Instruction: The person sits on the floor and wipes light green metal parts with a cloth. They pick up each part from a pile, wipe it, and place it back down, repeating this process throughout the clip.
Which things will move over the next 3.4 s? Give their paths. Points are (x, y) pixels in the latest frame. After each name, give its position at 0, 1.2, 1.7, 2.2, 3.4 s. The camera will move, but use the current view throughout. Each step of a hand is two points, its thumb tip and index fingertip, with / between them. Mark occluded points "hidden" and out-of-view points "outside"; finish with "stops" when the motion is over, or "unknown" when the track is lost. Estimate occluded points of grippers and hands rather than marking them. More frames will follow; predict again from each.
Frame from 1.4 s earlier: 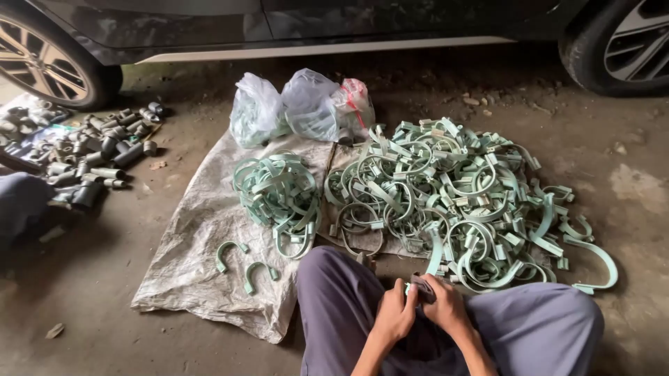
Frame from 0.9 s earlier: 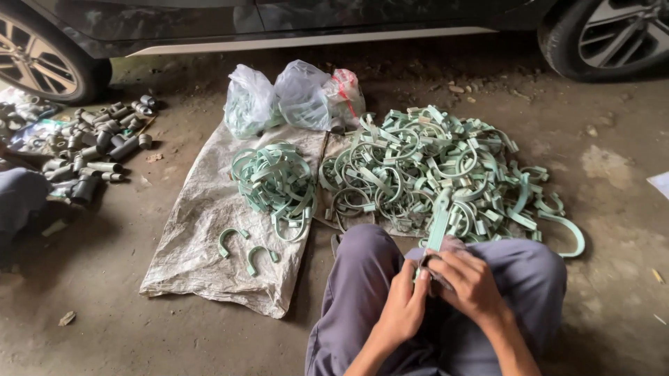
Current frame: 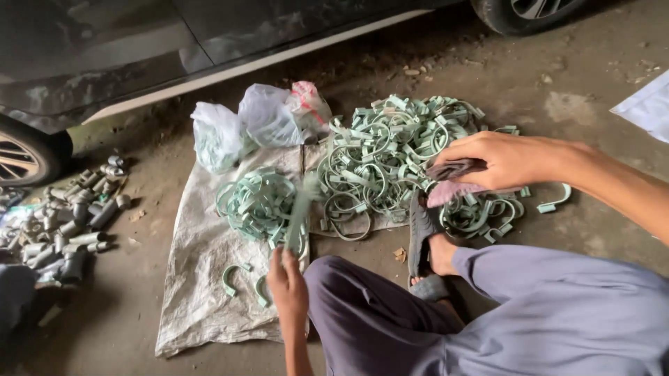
mauve wiping cloth: (454, 180) (371, 191) (381, 199) (387, 207) (444, 162)
light green U-shaped clamp: (299, 217) (366, 188) (374, 176) (373, 183) (392, 198)
left hand: (289, 254)/(298, 251) (374, 219)/(377, 225) (369, 207)/(373, 222) (376, 212)/(376, 228) (390, 213)/(397, 229)
right hand: (449, 189)/(434, 168) (374, 202)/(364, 193) (381, 206)/(368, 201) (378, 194)/(371, 197) (401, 186)/(393, 175)

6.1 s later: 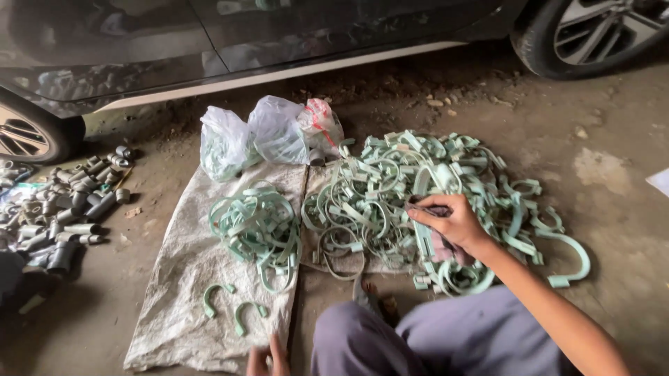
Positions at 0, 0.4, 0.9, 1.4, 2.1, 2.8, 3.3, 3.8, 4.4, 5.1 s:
mauve wiping cloth: (444, 232) (461, 297) (430, 331) (401, 254) (414, 258) (471, 327) (443, 280) (437, 328) (479, 274) (489, 277)
light green U-shaped clamp: (422, 221) (424, 274) (391, 300) (383, 232) (406, 268) (418, 269) (418, 277) (387, 281) (404, 305) (397, 314)
left hand: (275, 337)/(278, 359) (414, 349)/(405, 316) (399, 343)/(412, 341) (378, 270)/(387, 256) (391, 298)/(408, 302) (411, 297)/(417, 311) (425, 307)/(423, 315) (391, 335)/(395, 325) (367, 329)/(388, 331) (338, 313)/(366, 326)
right hand: (412, 214)/(412, 211) (406, 286)/(406, 269) (379, 304)/(377, 292) (397, 263)/(382, 251) (419, 268)/(408, 260) (424, 303)/(412, 294) (418, 257)/(413, 245) (394, 303)/(385, 298) (409, 307)/(398, 304) (460, 248)/(452, 238)

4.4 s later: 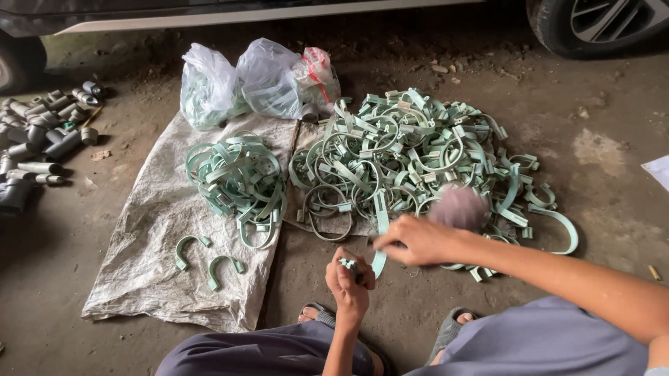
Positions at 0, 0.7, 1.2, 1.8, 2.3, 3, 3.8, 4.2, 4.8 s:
mauve wiping cloth: (452, 213) (463, 204) (410, 243) (418, 264) (387, 254) (378, 258) (389, 273) (412, 244) (395, 253)
light green U-shaped clamp: (378, 242) (372, 256) (359, 266) (373, 283) (379, 289) (381, 289) (372, 277) (351, 268) (331, 287)
left hand: (340, 267)/(362, 272) (311, 260)/(340, 270) (340, 244)/(366, 231) (334, 240)/(347, 245) (348, 245)/(361, 255) (351, 247)/(359, 262) (346, 247)/(356, 264) (364, 252)/(370, 249) (377, 254)/(366, 252)
right hand: (384, 251)/(372, 251) (433, 178)/(425, 169) (382, 253)/(379, 242) (393, 240)/(361, 223) (370, 255)/(363, 251) (365, 259)/(373, 265) (362, 272)/(373, 276) (383, 231)/(386, 235) (385, 254)/(390, 245)

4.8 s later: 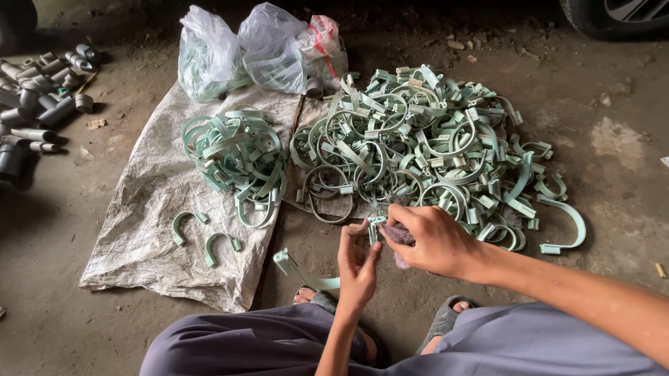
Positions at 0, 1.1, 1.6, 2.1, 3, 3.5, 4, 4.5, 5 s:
mauve wiping cloth: (399, 240) (414, 225) (401, 233) (408, 228) (425, 190) (391, 236) (404, 242) (393, 246) (402, 249)
light green U-shaped clamp: (330, 272) (347, 234) (410, 250) (421, 256) (406, 233) (400, 262) (382, 266) (382, 273) (342, 261)
left hand: (379, 241)/(369, 237) (385, 254)/(388, 237) (429, 284)/(450, 282) (341, 234)/(362, 229) (345, 244)/(370, 227) (396, 244)/(400, 234) (393, 250)/(396, 262) (394, 261)/(394, 272) (359, 254)/(365, 267)
right hand: (388, 241)/(394, 232) (395, 209)/(391, 203) (384, 223)/(382, 213) (392, 224)/(388, 212) (407, 212)/(395, 218) (385, 239)/(378, 231) (388, 244)/(379, 218) (392, 251)/(378, 240) (394, 248)/(392, 239)

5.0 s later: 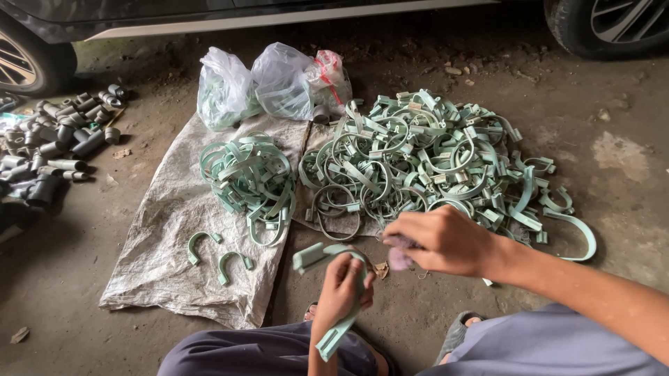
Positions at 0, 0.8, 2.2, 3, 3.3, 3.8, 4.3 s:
mauve wiping cloth: (400, 252) (435, 273) (394, 231) (426, 221) (417, 233) (399, 248) (407, 229)
light green U-shaped clamp: (347, 267) (379, 271) (374, 228) (373, 226) (383, 226) (375, 243) (388, 246)
left hand: (362, 261)/(368, 273) (364, 260)/(356, 245) (379, 267)/(378, 244) (382, 271)/(379, 245) (395, 277)/(390, 248) (378, 259)/(387, 268) (386, 271)/(395, 272)
right hand: (393, 251)/(391, 242) (390, 284)/(391, 280) (389, 240)/(378, 230) (390, 256)/(386, 266) (393, 215)/(390, 207) (383, 251)/(384, 234) (392, 231)/(394, 229)

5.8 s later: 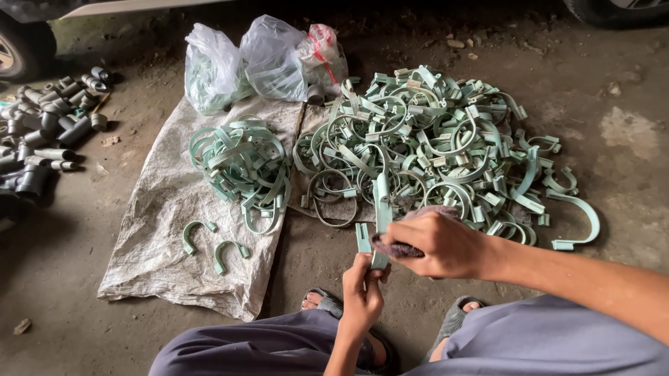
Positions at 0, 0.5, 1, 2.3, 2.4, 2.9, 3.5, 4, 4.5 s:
mauve wiping cloth: (408, 238) (427, 226) (416, 253) (407, 240) (405, 249) (420, 204) (401, 232) (416, 230) (401, 259)
light green U-shaped clamp: (378, 232) (393, 244) (382, 234) (372, 247) (364, 245) (342, 262) (370, 246) (394, 254) (356, 257)
left hand: (374, 266)/(379, 276) (377, 275)/(387, 285) (394, 268)/(399, 267) (373, 276)/(376, 290) (371, 273)/(378, 280) (379, 267)/(368, 275) (375, 288)/(381, 291) (371, 256)/(390, 243) (346, 239)/(366, 265)
right hand: (392, 256)/(393, 255) (407, 232)/(416, 230) (392, 250)/(399, 241) (393, 224)/(388, 219) (383, 252)/(381, 251) (378, 221)/(388, 231) (377, 223)/(369, 203) (379, 223)/(375, 209) (369, 242)/(380, 232)

